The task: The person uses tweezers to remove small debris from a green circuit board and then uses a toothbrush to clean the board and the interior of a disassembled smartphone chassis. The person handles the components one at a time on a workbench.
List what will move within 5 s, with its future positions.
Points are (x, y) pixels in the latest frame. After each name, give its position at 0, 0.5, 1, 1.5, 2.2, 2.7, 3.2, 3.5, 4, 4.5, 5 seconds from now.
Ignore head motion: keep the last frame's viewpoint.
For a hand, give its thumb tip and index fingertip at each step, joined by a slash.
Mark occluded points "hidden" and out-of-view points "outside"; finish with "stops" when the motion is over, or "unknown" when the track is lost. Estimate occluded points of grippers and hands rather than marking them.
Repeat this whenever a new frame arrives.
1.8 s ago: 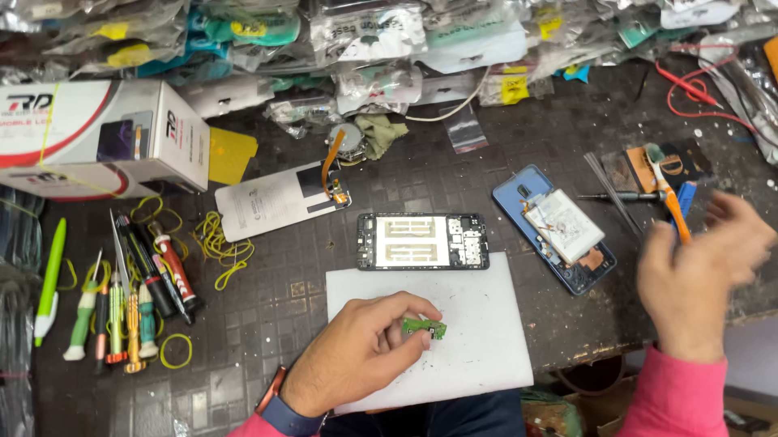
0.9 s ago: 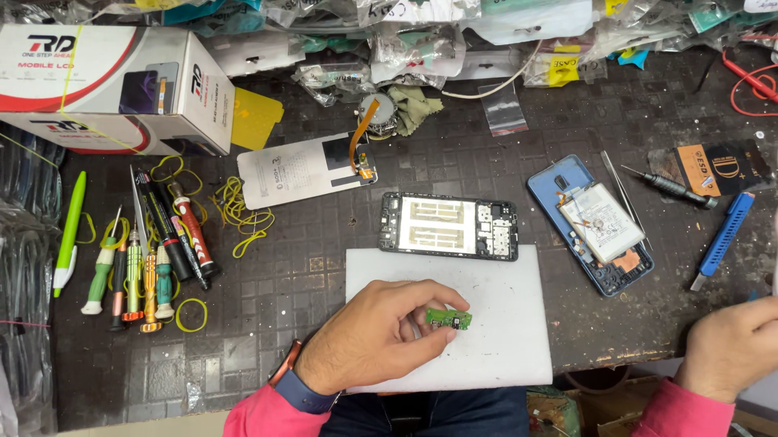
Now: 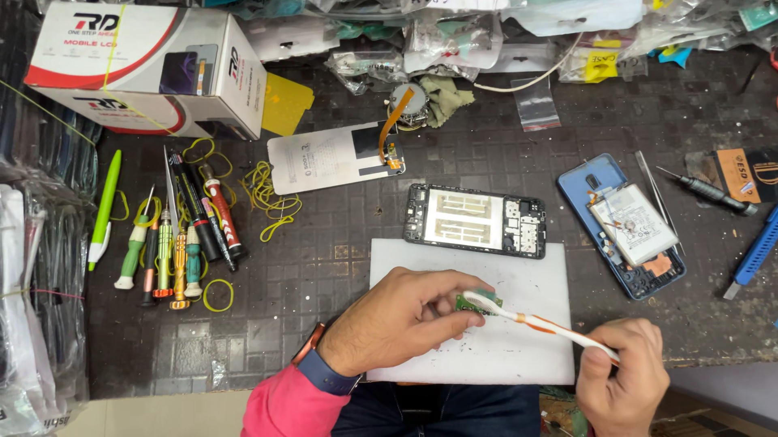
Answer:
small green circuit board: (475, 303) (475, 299) (475, 309) (476, 322) (476, 319) (475, 319) (477, 319) (480, 317) (476, 317) (478, 317) (474, 311)
orange and white toothbrush: (543, 325) (584, 329) (555, 343) (564, 354) (565, 351) (561, 353) (560, 352) (552, 351) (556, 350) (567, 353) (557, 347)
left hand: (477, 325)/(486, 295) (470, 315)/(487, 289) (466, 318)/(487, 299) (467, 332)/(490, 311) (470, 331)/(492, 309) (469, 328)/(490, 306) (474, 331)/(492, 308) (472, 330)/(490, 308) (471, 330)/(492, 307) (474, 332)/(495, 304) (461, 315)/(486, 300)
right hand: (582, 332)/(593, 335) (640, 355)/(623, 343) (612, 351)/(609, 346) (622, 351)/(612, 353) (622, 350)/(616, 350) (619, 353)/(616, 352) (621, 354)/(616, 356) (604, 354)/(604, 356) (615, 349)/(611, 351) (631, 350)/(620, 357) (622, 346)/(611, 354)

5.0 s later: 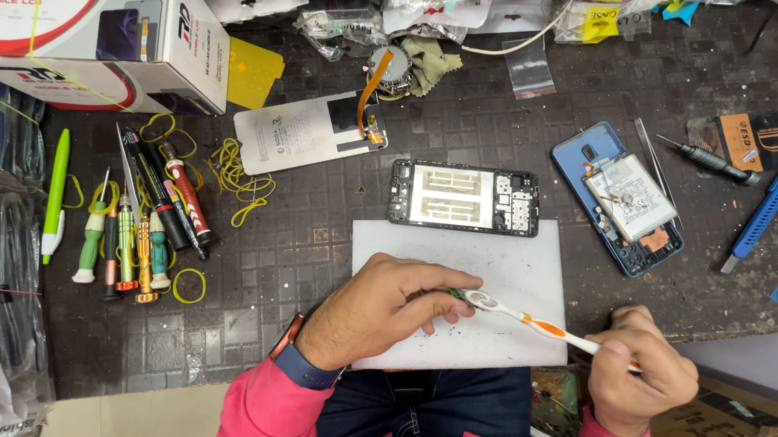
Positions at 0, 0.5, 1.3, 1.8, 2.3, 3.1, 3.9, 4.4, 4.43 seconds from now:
small green circuit board: (463, 294) (477, 288) (474, 291) (468, 303) (465, 312) (453, 297) (404, 224) (467, 334) (467, 336)
orange and white toothbrush: (550, 329) (543, 324) (763, 237) (741, 198) (751, 198) stops
black smartphone chassis: (463, 198) (463, 198) (463, 198) (463, 198) (463, 198) (578, 208) (454, 294) stops
left hand: (450, 298)/(476, 282) (452, 297)/(479, 284) (451, 285)/(475, 283) (454, 289)/(463, 295) (460, 295)/(456, 305) (438, 278)/(439, 289) (382, 213)/(388, 233) (451, 322)/(446, 314) (452, 324)/(447, 316)
right hand: (615, 327)/(603, 334) (596, 324)/(593, 331) outside/(746, 310) (749, 260)/(736, 283) (487, 244)/(504, 159) (591, 251)/(599, 203) (446, 396)/(432, 353) (475, 352)/(493, 320) (474, 352)/(491, 320)

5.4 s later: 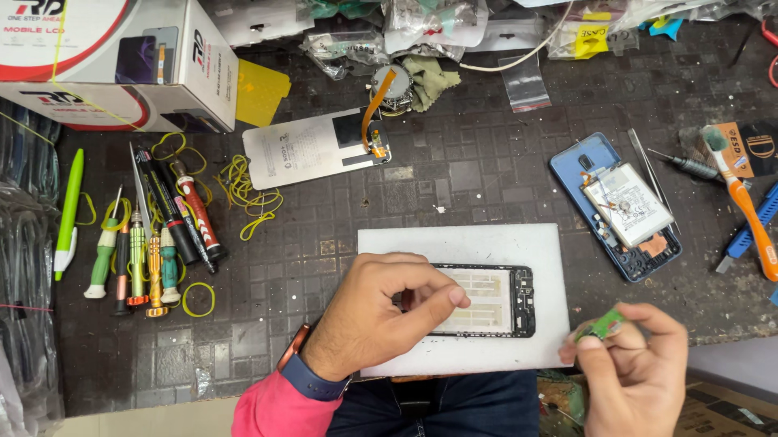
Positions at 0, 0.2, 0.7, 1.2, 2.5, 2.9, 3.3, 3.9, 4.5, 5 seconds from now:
small green circuit board: (599, 328) (601, 322) (541, 290) (596, 300) (567, 231) stops
orange and white toothbrush: (743, 199) (743, 199) (743, 199) (743, 199) (670, 304) (594, 349) (587, 343) (590, 349) (586, 349) (587, 355)
left hand: (455, 298)/(455, 297) (454, 297)/(457, 298) (452, 292)/(455, 293) (472, 327)/(467, 280) (442, 344)/(469, 279) stops
right hand: (592, 338)/(625, 310) (608, 319)/(640, 315) (545, 305)/(563, 307) (592, 301)/(609, 299) (698, 344)/(696, 340) (644, 379)/(631, 349) (629, 368)/(619, 341) (634, 383)/(628, 354) (629, 389)/(626, 357) (622, 381)/(620, 352)

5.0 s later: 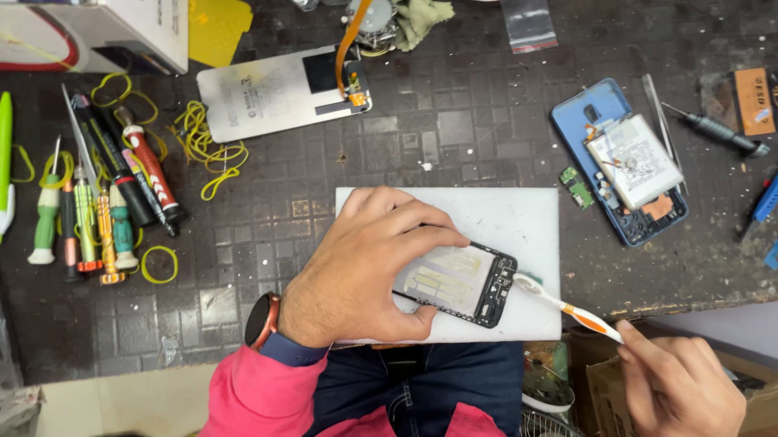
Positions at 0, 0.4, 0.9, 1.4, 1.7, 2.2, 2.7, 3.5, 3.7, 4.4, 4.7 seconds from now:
orange and white toothbrush: (588, 320) (584, 319) (585, 310) (594, 333) (591, 324) (585, 322) (549, 356) (527, 338) (516, 360) (530, 337) (527, 348)
right hand: (620, 340)/(622, 312) (618, 344)/(621, 316) (622, 343)/(622, 314) (634, 354)/(633, 331) (631, 344)/(632, 326) (618, 343)/(618, 324) (564, 386)/(570, 354) (539, 397)/(545, 337) (532, 388)/(541, 330) (535, 384)/(552, 325) (540, 382)/(551, 319)

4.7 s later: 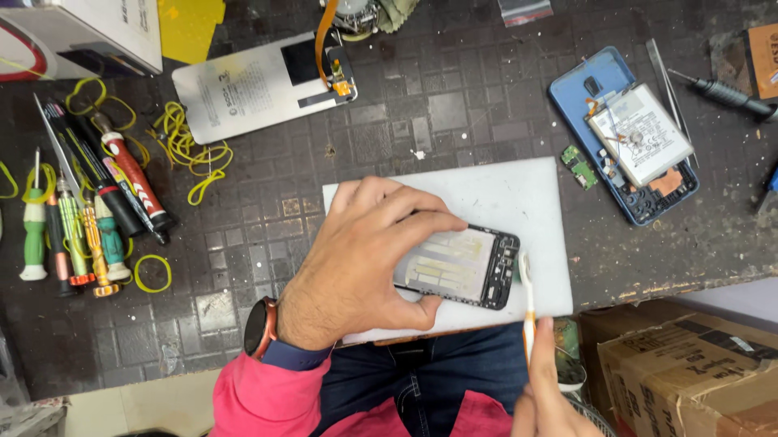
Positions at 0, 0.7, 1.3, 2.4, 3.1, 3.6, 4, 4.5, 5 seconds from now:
orange and white toothbrush: (529, 337) (544, 312) (590, 340) (540, 357) (542, 348) (525, 350) (524, 344) (518, 345) (513, 348)
black smartphone chassis: (447, 261) (449, 260) (454, 267) (444, 292) (451, 289) stops
left hand: (429, 307)/(457, 227) (436, 309)/(470, 222) (451, 311)/(445, 218) (462, 325)/(433, 226) (453, 325)/(432, 222) (445, 326)/(430, 224) (446, 324)/(431, 223) stops
right hand: (543, 367)/(554, 305) (537, 370)/(552, 305) (572, 376)/(587, 315) (517, 400)/(535, 358) (538, 381)/(565, 336) (534, 372)/(568, 327) (523, 362)/(538, 325) (514, 359)/(528, 330) (518, 365)/(525, 339)

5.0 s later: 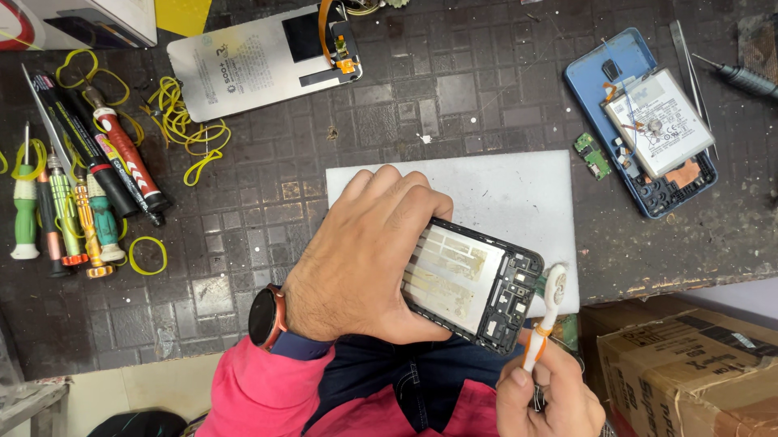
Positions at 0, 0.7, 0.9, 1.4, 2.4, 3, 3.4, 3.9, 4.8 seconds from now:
orange and white toothbrush: (535, 347) (696, 302) outside outside stops
silver metal tweezers: (690, 74) (690, 74) (690, 74) (690, 74) (716, 96) (728, 150) (740, 201) (641, 254) (671, 302)
right hand: (525, 359)/(533, 333) (640, 332)/(657, 310) (768, 264)/(773, 241) outside (732, 117)/(740, 105) (757, 89)/(769, 94) (737, 211)/(726, 195) (596, 254)/(617, 243) (584, 291)/(591, 278)

